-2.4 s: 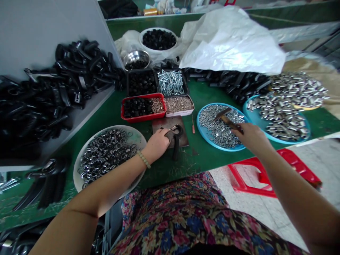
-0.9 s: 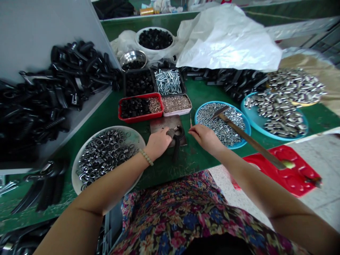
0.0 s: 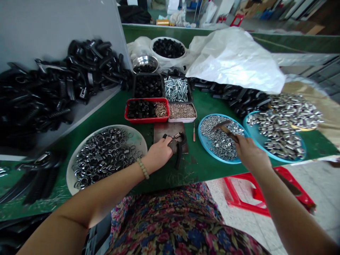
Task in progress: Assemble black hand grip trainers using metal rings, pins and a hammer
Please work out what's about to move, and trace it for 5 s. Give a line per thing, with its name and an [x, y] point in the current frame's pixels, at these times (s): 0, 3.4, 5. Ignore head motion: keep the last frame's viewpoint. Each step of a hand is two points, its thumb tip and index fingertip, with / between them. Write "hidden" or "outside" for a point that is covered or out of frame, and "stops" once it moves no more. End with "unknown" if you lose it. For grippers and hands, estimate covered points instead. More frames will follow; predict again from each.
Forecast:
wooden-handled hammer: [243, 146] [218, 158] [239, 153]
left hand: [173, 150]/[174, 146] [178, 146]/[177, 146] [159, 119]/[161, 114]
right hand: [234, 145]/[234, 139] [212, 158]/[207, 150] [183, 147]/[189, 147]

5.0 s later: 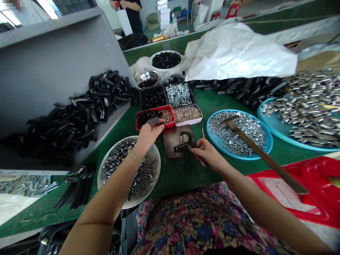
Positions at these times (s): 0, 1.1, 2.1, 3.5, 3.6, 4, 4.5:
black hand grip trainer: [186, 144] [177, 147] [65, 186] [72, 183] stops
black knob with bolt: hidden hidden [176, 95] [183, 141] [181, 143] [184, 155] [181, 154]
left hand: [164, 125]/[165, 121] [181, 158]/[183, 154] [70, 178]/[68, 179] [183, 146]/[180, 134] [183, 149]/[181, 138] [181, 157]/[183, 153] [158, 149]/[159, 145]
right hand: [191, 147]/[197, 147] [178, 153]/[176, 152] [175, 96]/[175, 93] [183, 146]/[181, 143] [183, 148]/[182, 141] [184, 147]/[187, 154] [182, 154]/[179, 151]

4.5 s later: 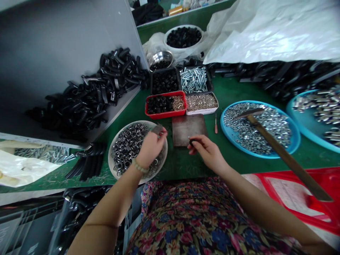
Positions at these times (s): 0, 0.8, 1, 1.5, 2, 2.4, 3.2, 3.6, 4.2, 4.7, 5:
black knob with bolt: [192, 143] [246, 165] [323, 179] [292, 176] [213, 162] [209, 139] [215, 128] [211, 123] [201, 139] [200, 144] [204, 144]
metal ring: hidden hidden hidden [247, 132] [207, 154] [194, 132] [208, 120] [205, 115] [198, 132] [195, 141] [200, 138]
black slotted grip handle: hidden hidden hidden hidden hidden hidden [139, 72] [152, 90] [184, 133] [182, 140] [179, 136]
left hand: [168, 135]/[168, 132] [239, 148]/[239, 138] [244, 140]/[246, 138] [251, 139]/[252, 137] [210, 153]/[208, 147] [187, 132]/[197, 135] [152, 78]/[149, 78] unknown
right hand: [193, 143]/[190, 140] [251, 169]/[245, 158] [325, 186]/[328, 174] [299, 182]/[294, 169] [221, 170]/[210, 162] [212, 143]/[207, 137] [221, 128]/[216, 126] [214, 125]/[211, 122] [206, 144]/[196, 137] [211, 153]/[198, 150] [213, 149]/[201, 144]

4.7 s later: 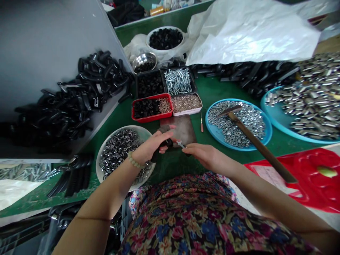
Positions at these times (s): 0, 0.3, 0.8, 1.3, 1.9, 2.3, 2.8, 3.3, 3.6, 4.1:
wooden-handled hammer: [250, 136] [250, 136] [250, 136] [250, 136] [250, 136] [250, 136] [250, 136] [250, 136] [246, 130] [212, 134]
black knob with bolt: [184, 147] [188, 145] [184, 148] [190, 157] [188, 148] hidden hidden hidden hidden hidden
black slotted grip handle: [166, 145] [163, 141] [170, 145] [175, 148] [177, 144] [179, 134] stops
left hand: [171, 130]/[175, 128] [173, 135]/[171, 125] [184, 145]/[180, 136] [186, 158]/[185, 140] [189, 151]/[183, 133] [179, 141]/[182, 128] [178, 142]/[180, 129] [180, 142]/[178, 130] stops
right hand: [195, 154]/[182, 152] [197, 150]/[185, 146] [191, 157]/[182, 154] [192, 158]/[187, 152] [188, 151]/[186, 140] [167, 107]/[167, 108] [171, 106]/[168, 107] [182, 127]/[183, 129] [205, 123]/[206, 117] [202, 129]/[197, 123]

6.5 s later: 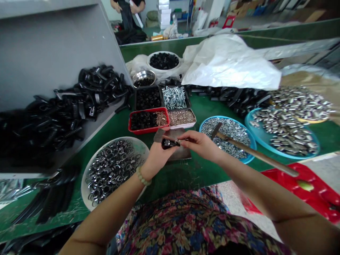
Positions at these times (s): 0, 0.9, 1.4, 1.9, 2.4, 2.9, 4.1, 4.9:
black slotted grip handle: [168, 144] [176, 150] [166, 158] [164, 166] [168, 166] [169, 147] [167, 155] [171, 152]
black curved grip handle: hidden [251, 99] [196, 154] [196, 172] [186, 175] [161, 141] [173, 142] [170, 140]
silver metal clip: [176, 142] [170, 134] [163, 140] [169, 147] [169, 148] hidden [177, 146] [177, 145]
left hand: [175, 147]/[170, 132] [174, 137]/[173, 142] [166, 145]/[161, 153] [171, 152]/[166, 154] [173, 153]/[168, 158] [171, 158]/[173, 158] [162, 139]/[164, 129] [169, 146]/[174, 143]
right hand: [179, 144]/[176, 141] [236, 96]/[234, 99] [190, 130]/[194, 132] [173, 141]/[179, 152] [171, 143]/[174, 155] [160, 119]/[161, 119] [183, 140]/[183, 141] [218, 139]/[220, 135]

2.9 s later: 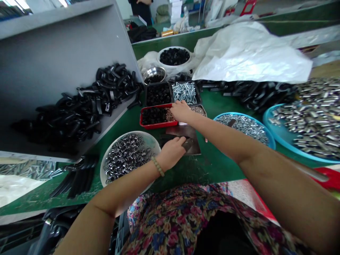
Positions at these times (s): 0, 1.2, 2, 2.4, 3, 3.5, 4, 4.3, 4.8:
wooden-handled hammer: [255, 140] [255, 140] [254, 144] [219, 146] [229, 142] [241, 142] [252, 142] stops
black slotted grip handle: [181, 142] [179, 149] [183, 146] [182, 147] [183, 147] [177, 142] stops
black curved grip handle: [173, 135] [184, 137] [182, 135] [182, 138] [183, 137] [188, 147] stops
silver metal clip: hidden [189, 141] [189, 140] [189, 141] [189, 141] [184, 135] stops
left hand: [183, 151]/[184, 152] [174, 133]/[176, 124] [181, 140]/[185, 138] [180, 148]/[182, 140] [178, 151]/[183, 141] [179, 140]/[174, 142] [191, 111]/[189, 112] [187, 110]/[189, 110] [178, 135]/[179, 135]
right hand: [172, 114]/[173, 114] [195, 135]/[195, 136] [234, 136]/[236, 132] [208, 141]/[206, 139] [212, 135]/[211, 132] [199, 114]/[199, 114] [193, 122]/[191, 123] [189, 131]/[186, 132] [188, 131]/[186, 132]

